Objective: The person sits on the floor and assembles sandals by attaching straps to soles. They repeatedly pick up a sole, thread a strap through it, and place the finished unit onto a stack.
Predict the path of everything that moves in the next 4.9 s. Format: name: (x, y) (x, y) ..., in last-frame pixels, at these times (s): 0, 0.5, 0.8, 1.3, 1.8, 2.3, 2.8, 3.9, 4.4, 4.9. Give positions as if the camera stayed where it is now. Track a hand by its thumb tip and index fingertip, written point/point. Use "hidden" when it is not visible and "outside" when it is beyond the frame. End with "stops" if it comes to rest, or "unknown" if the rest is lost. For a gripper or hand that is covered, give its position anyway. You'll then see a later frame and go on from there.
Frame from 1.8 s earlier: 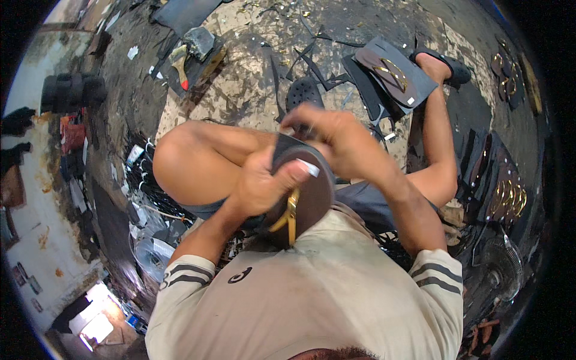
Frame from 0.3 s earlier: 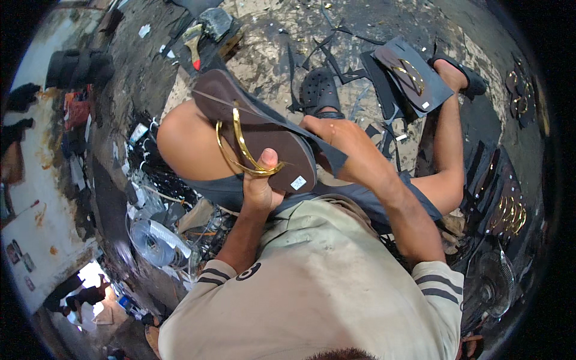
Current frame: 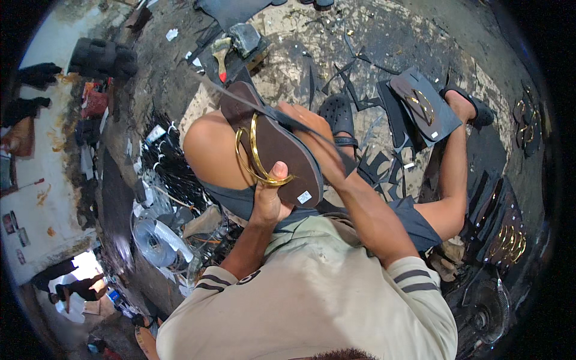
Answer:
brown sandal with gold straps: (270, 148) (272, 143) (271, 141) (262, 148) (274, 155) (291, 177) (297, 205) (270, 104) (270, 110) hidden
long knife with wooden handle: (252, 103) (350, 168) (326, 165) (284, 142) (296, 41) (354, 160) (305, 154) (343, 149) (346, 144) (363, 107)
left hand: (274, 165)/(293, 154) (277, 154)/(301, 147) (279, 155)/(301, 148) (275, 164)/(293, 152) (291, 181)/(293, 166) (301, 134)/(307, 143) (314, 177)/(313, 165) (298, 121)/(301, 112) (309, 125)/(305, 117) (320, 122)/(329, 115)
right hand: (286, 127)/(282, 113) (346, 175)/(345, 161) (342, 193)/(342, 177) (322, 173)/(318, 155) (278, 73)/(282, 71) (334, 164)/(342, 147) (353, 180)/(348, 159) (345, 166)/(348, 138) (331, 146)/(330, 150) (448, 95)/(452, 97)

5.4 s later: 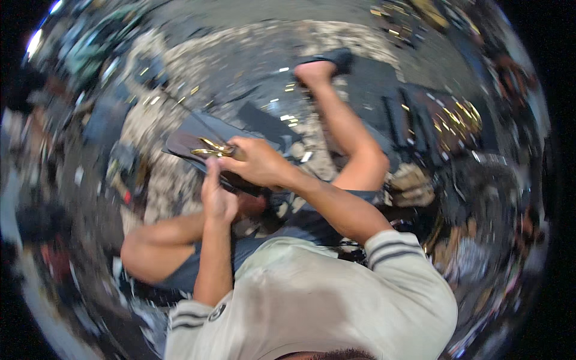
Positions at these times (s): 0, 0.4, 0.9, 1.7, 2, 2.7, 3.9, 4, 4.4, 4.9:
long knife with wooden handle: (205, 126) (256, 193) (164, 201) (121, 169) (183, 142) (216, 204) (268, 177) (272, 171) (230, 202) (205, 199)
brown sandal with gold straps: (207, 151) (163, 196) (174, 227) (207, 242) (222, 219) (229, 248) (258, 236) (259, 229) (163, 203) (185, 215)
wide gray rubber offcut: hidden (163, 140) (186, 170) (210, 155) (249, 90) stops
left hand: (208, 162)/(224, 155) (141, 205)/(151, 190) (165, 233)/(170, 220) (207, 252)/(192, 240) (161, 227)/(178, 205) (182, 222)/(201, 213) (196, 248)/(218, 230) (168, 253)/(199, 227) (163, 210)/(170, 198) (183, 221)/(186, 210)
right hand: (222, 163)/(228, 148) (250, 201)/(243, 185) (234, 212)/(222, 202) (124, 186)/(123, 172) (187, 194)/(189, 175) (251, 211)/(236, 201) (256, 200)/(224, 188) (256, 194)/(223, 174) (234, 209)/(226, 194) (215, 212)/(206, 199)

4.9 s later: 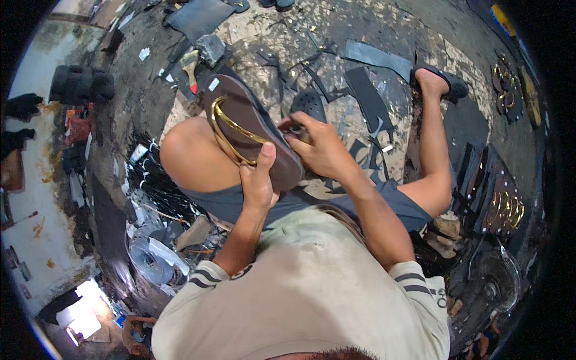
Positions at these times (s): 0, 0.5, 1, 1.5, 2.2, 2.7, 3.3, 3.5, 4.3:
long knife with wooden handle: (292, 129) (234, 90) (294, 47) (300, 171) (260, 128) (381, 74) (341, 140) (277, 114) (517, 194)
brown sandal with gold straps: (252, 133) (245, 121) (272, 132) (263, 196) (264, 199) (261, 131) (264, 123) (263, 142) hidden
left hand: (262, 138)/(267, 129) (257, 131)/(265, 124) (270, 163)/(282, 153) (239, 144)/(247, 136) (267, 176)/(265, 155) (295, 125)/(305, 100) (263, 121)/(285, 115) (265, 139)/(287, 131) (304, 130)/(307, 127)
right hand: (296, 147)/(293, 130) (267, 120)/(268, 101) (280, 90)/(281, 86) (313, 188)/(312, 173) (266, 146)/(255, 128) (343, 98)/(346, 91) (342, 149)/(344, 134) (328, 151)/(328, 130) (513, 184)/(510, 174)

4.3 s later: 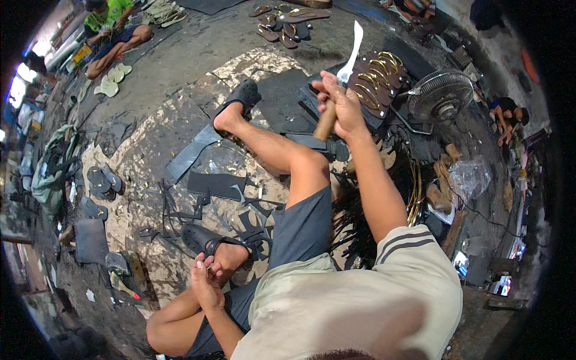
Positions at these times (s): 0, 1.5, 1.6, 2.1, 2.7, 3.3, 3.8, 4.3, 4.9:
long knife with wooden handle: (342, 76) hidden hidden hidden hidden hidden hidden hidden (333, 155)
rubber sheet with a row of sandals: (378, 83) (188, 136) (194, 168) (187, 178) (187, 159) (200, 180) (194, 146) (174, 137) (184, 146)
brown sandal with gold straps: hidden hidden (197, 193) (211, 224) hidden hidden hidden hidden (118, 246)
left hand: (197, 263)/(201, 255) (172, 212)/(185, 187) (172, 223)/(184, 200) (200, 235)/(205, 232) (187, 185)/(181, 177) (191, 177)/(189, 169) (186, 130)/(179, 118) (171, 148)/(167, 146) (105, 265)/(114, 231)
right hand: (328, 83)/(322, 80) (238, 135)/(230, 138) (238, 177)/(235, 184) (242, 236)/(225, 217) (210, 197)/(188, 181) (200, 174)/(209, 171) (188, 121)/(190, 118) (224, 148)/(213, 163) (219, 116)/(222, 118)

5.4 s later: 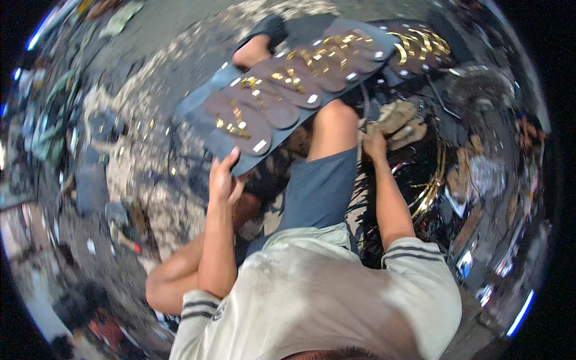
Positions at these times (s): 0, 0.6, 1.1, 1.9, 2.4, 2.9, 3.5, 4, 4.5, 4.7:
long knife with wooden handle: (365, 115) (299, 169) (251, 165) (182, 97) (313, 136) (279, 158) (220, 135) (173, 117) (200, 208) (221, 223)
rubber sheet with a row of sandals: (288, 90) (277, 97) (276, 92) (274, 81) (289, 86) (269, 96) (272, 104) (284, 93) stops
brown sandal with gold straps: (239, 121) (241, 120) (235, 117) (236, 108) (237, 131) (210, 140) (204, 146) (191, 194) (191, 280) (194, 288)
narrow gray rubber strip: hidden (208, 132) (205, 134) (166, 140) (160, 124) stops
left hand: (235, 148)/(238, 143) (234, 159)/(244, 172) (232, 157)/(240, 173) (145, 176)/(167, 193) (238, 124)/(240, 125) (205, 126)/(216, 125) (204, 140)/(211, 139) (199, 198)/(198, 190) (166, 245)/(177, 232) (170, 254)/(181, 241)
right hand: (364, 131)/(373, 126) (301, 190)/(299, 177) (252, 175)/(258, 166) (183, 106)/(189, 112) (308, 138)/(304, 131) (288, 181)/(293, 167) (248, 156)/(236, 147) (179, 134)/(181, 139) (216, 230)/(203, 208) (245, 223)/(232, 214)

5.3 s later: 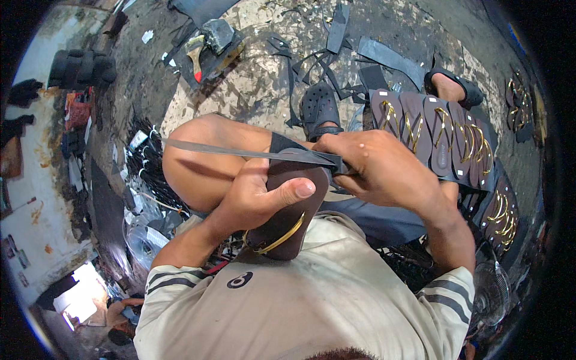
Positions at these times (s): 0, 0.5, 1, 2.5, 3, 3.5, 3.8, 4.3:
long knife with wooden handle: (261, 155) (277, 170) (337, 153) (344, 57) (314, 171) (234, 130) (265, 140) (309, 140)
brown sandal with gold straps: (288, 205) (304, 225) (263, 94) (306, 138) (274, 198) (274, 201) (279, 206) (298, 210)
left hand: (313, 187)/(315, 173) (340, 207)/(339, 181) (297, 103)/(292, 98) (306, 166)/(295, 138) (258, 130)/(262, 128) (263, 149)/(269, 142) (288, 164)/(292, 155) (297, 179)/(297, 152)
right hand: (337, 176)/(329, 153) (358, 181)/(325, 156) (327, 165)/(331, 135) (318, 103)/(322, 93) (325, 188)/(323, 171) (303, 158)/(297, 137) (332, 167)/(324, 145) (360, 163)/(325, 135)

